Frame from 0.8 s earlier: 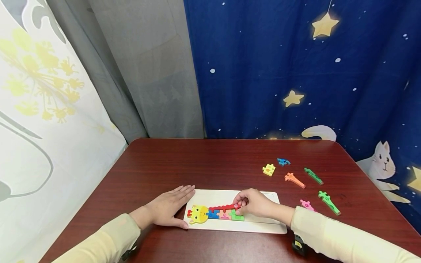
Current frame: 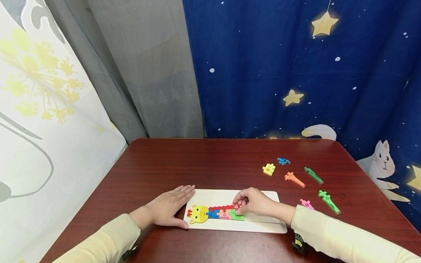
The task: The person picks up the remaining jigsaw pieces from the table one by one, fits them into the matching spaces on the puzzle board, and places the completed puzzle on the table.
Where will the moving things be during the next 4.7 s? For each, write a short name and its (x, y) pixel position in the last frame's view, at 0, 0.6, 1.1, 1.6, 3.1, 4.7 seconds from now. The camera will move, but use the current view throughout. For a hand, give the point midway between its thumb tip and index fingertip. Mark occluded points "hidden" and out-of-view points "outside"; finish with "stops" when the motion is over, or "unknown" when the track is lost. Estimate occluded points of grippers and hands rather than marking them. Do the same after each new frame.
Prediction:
right hand: (231, 211) (231, 209) (232, 204) (235, 195) (259, 169) (267, 170)

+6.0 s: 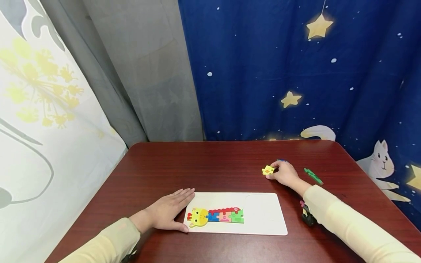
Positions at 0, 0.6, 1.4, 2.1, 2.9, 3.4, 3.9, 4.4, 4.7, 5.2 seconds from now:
yellow jigsaw piece: (268, 170) (268, 168) (267, 166) (267, 165) (263, 170) (260, 174) (256, 181) (254, 187) (253, 191) (251, 199)
right hand: (266, 172) (266, 169) (265, 167) (265, 166) (262, 171) (258, 176) (254, 182) (252, 189) (250, 193) (249, 200)

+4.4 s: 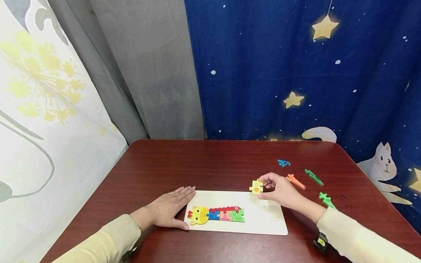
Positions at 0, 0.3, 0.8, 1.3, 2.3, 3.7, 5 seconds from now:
yellow jigsaw piece: (257, 188) (255, 192) (254, 200) (252, 205) (250, 212) stops
right hand: (255, 190) (253, 194) (252, 201) (249, 207) (248, 214) (246, 217) (246, 218)

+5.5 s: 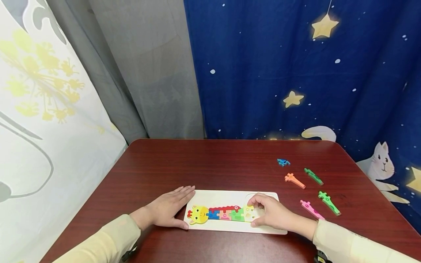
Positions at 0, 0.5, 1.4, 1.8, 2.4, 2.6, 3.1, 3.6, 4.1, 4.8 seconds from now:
right hand: (246, 217) (246, 217) (250, 199) (256, 187) (266, 171) (270, 168) (277, 163) (280, 161) (281, 163) (282, 164)

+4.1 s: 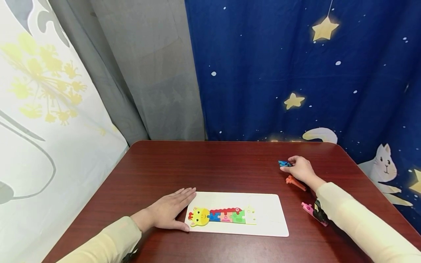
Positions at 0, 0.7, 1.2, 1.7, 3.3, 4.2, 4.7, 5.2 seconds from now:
small blue jigsaw piece: (284, 164) (284, 164) (284, 163) (284, 163) (282, 160) (280, 157) (277, 158) (274, 159)
right hand: (282, 164) (283, 166) (281, 165) (282, 165) (280, 161) (278, 158) (275, 159) (273, 159)

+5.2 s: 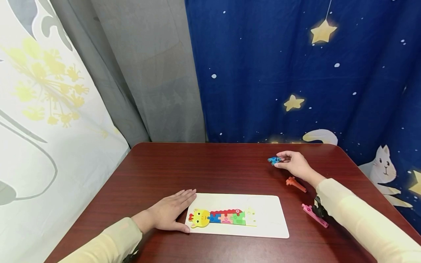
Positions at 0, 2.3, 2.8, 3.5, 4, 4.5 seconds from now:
small blue jigsaw piece: (274, 160) (255, 184) (252, 190) (251, 197) (250, 200) (251, 201)
right hand: (273, 161) (253, 184) (251, 190) (249, 197) (247, 200) (247, 202)

